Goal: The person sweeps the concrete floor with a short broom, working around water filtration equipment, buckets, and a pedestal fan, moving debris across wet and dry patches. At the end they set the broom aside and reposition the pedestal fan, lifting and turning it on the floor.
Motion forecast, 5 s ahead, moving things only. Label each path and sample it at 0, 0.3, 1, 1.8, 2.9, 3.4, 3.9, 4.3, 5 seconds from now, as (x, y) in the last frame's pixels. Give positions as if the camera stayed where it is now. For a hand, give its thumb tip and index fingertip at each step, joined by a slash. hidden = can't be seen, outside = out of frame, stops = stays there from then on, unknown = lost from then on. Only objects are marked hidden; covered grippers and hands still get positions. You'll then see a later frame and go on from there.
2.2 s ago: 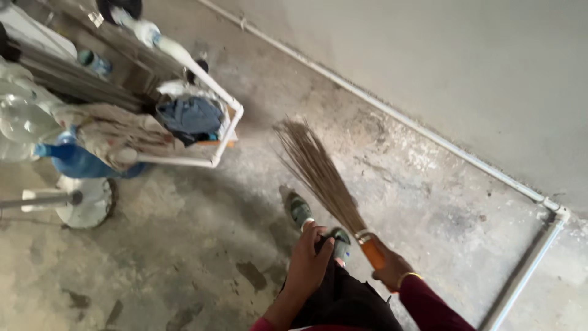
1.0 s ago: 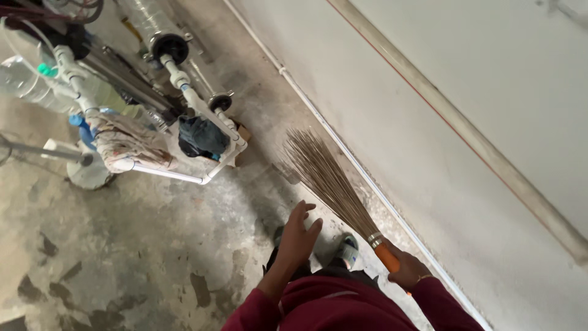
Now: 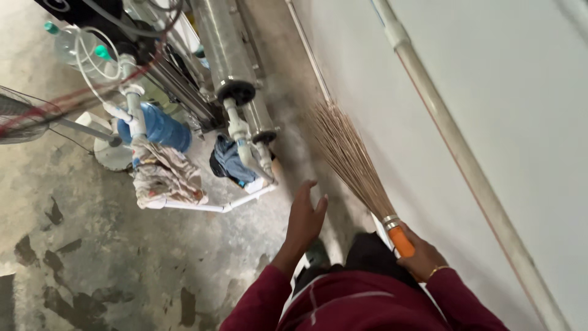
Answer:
stick broom with orange handle: (366, 182) (340, 147) (324, 122) (299, 121) (324, 112) (299, 113) (307, 91) (305, 88) (306, 104)
left hand: (325, 196)/(314, 181) (328, 165)/(314, 153) (252, 90)/(233, 74) (241, 69)/(209, 39) stops
right hand: (397, 262)/(400, 217) (361, 203)/(368, 175) (347, 172)/(347, 145) (333, 150)/(322, 132) (330, 156)/(338, 135) (325, 147)/(321, 124) (324, 126)/(322, 103) (326, 131)/(326, 106) (323, 147)/(324, 122)

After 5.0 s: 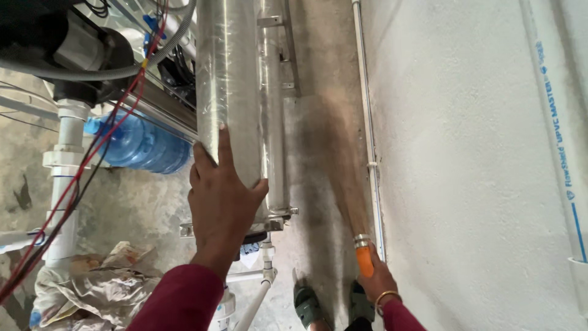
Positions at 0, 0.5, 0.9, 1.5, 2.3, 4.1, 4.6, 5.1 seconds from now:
stick broom with orange handle: (349, 193) (309, 231) (361, 226) (363, 245) (356, 266) outside outside outside
right hand: (357, 272)/(369, 231) (335, 296)/(334, 250) (342, 306)/(363, 272) outside/(375, 294) outside/(386, 315) outside outside outside

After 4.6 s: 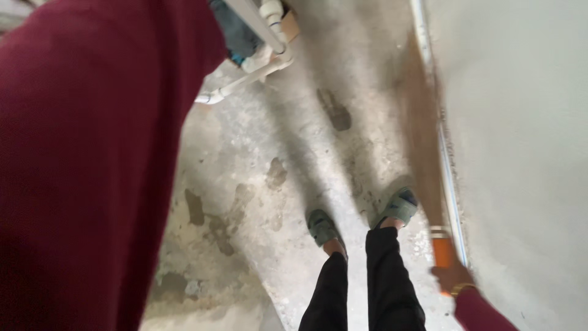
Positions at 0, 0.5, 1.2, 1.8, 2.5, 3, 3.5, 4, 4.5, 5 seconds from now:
stick broom with orange handle: (426, 165) (346, 187) (400, 167) (312, 188) (367, 181) (219, 224) (384, 207) (261, 238) (381, 248) (477, 182)
right hand: (414, 262)/(432, 236) (382, 266)/(390, 237) (397, 239)/(406, 224) (336, 261)/(339, 246) (360, 272)/(371, 245) (287, 297)/(283, 251) (381, 301)/(398, 280) (300, 329)/(304, 295) outside/(431, 294) outside/(536, 263)

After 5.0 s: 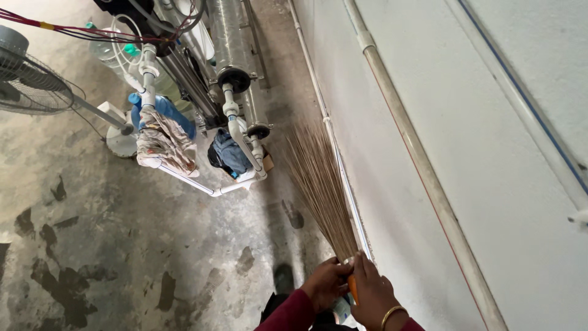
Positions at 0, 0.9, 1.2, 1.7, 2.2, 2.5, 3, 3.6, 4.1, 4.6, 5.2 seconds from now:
stick broom with orange handle: (331, 216) (322, 143) (327, 121) (318, 92) (306, 74) (299, 64) (275, 74) (276, 86) (276, 79) (289, 95) (294, 86)
left hand: (351, 258)/(352, 261) (332, 193)/(339, 193) (337, 158)/(342, 161) (321, 123)/(327, 127) (263, 55)/(256, 41) (240, 32)/(232, 14) (238, 25)/(233, 20) (239, 27)/(234, 24) stops
right hand: (354, 305)/(358, 254) (324, 202)/(332, 161) (329, 169)/(336, 131) (319, 121)/(324, 95) (303, 100)/(308, 77) (293, 84)/(301, 67) (274, 83)/(268, 75) (279, 96)/(274, 85) (274, 86)/(275, 78) (274, 107)/(286, 101) (285, 98)/(293, 91)

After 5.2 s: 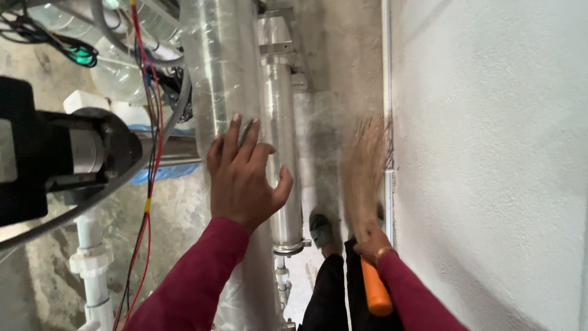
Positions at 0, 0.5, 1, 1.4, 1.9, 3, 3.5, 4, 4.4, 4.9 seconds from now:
stick broom with orange handle: (365, 207) (357, 181) (352, 182) (331, 203) (319, 192) (396, 120) (386, 103) (379, 60) (354, 54) (338, 60)
left hand: (279, 168)/(269, 155) (280, 168)/(269, 155) (281, 166)/(270, 154) (280, 167)/(269, 155) (278, 171)/(268, 160) (281, 167)/(271, 156) (298, 143)/(290, 131) (281, 18)/outside (280, 14)/outside (281, 13)/outside
right hand: (345, 244)/(360, 210) (345, 215)/(353, 183) (345, 214)/(356, 184) (328, 229)/(332, 193) (313, 207)/(319, 178) (402, 170)/(388, 159) (374, 181)/(398, 141) (355, 107)/(377, 92) (352, 110)/(371, 74) (361, 109)/(366, 74)

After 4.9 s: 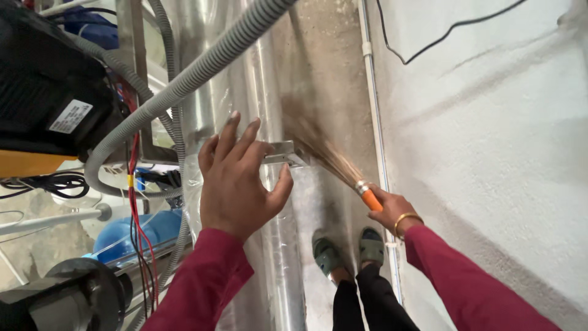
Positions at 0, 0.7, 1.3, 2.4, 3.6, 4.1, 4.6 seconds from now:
stick broom with orange handle: (335, 164) (323, 139) (329, 150) (336, 171) (387, 266) outside outside
left hand: (284, 169)/(270, 153) (285, 171)/(272, 158) (285, 172)/(272, 160) (291, 169)/(277, 160) outside/(405, 314) outside outside
right hand: (363, 213)/(364, 176) (347, 200)/(356, 164) (357, 213)/(366, 176) (363, 233)/(368, 192) outside outside outside

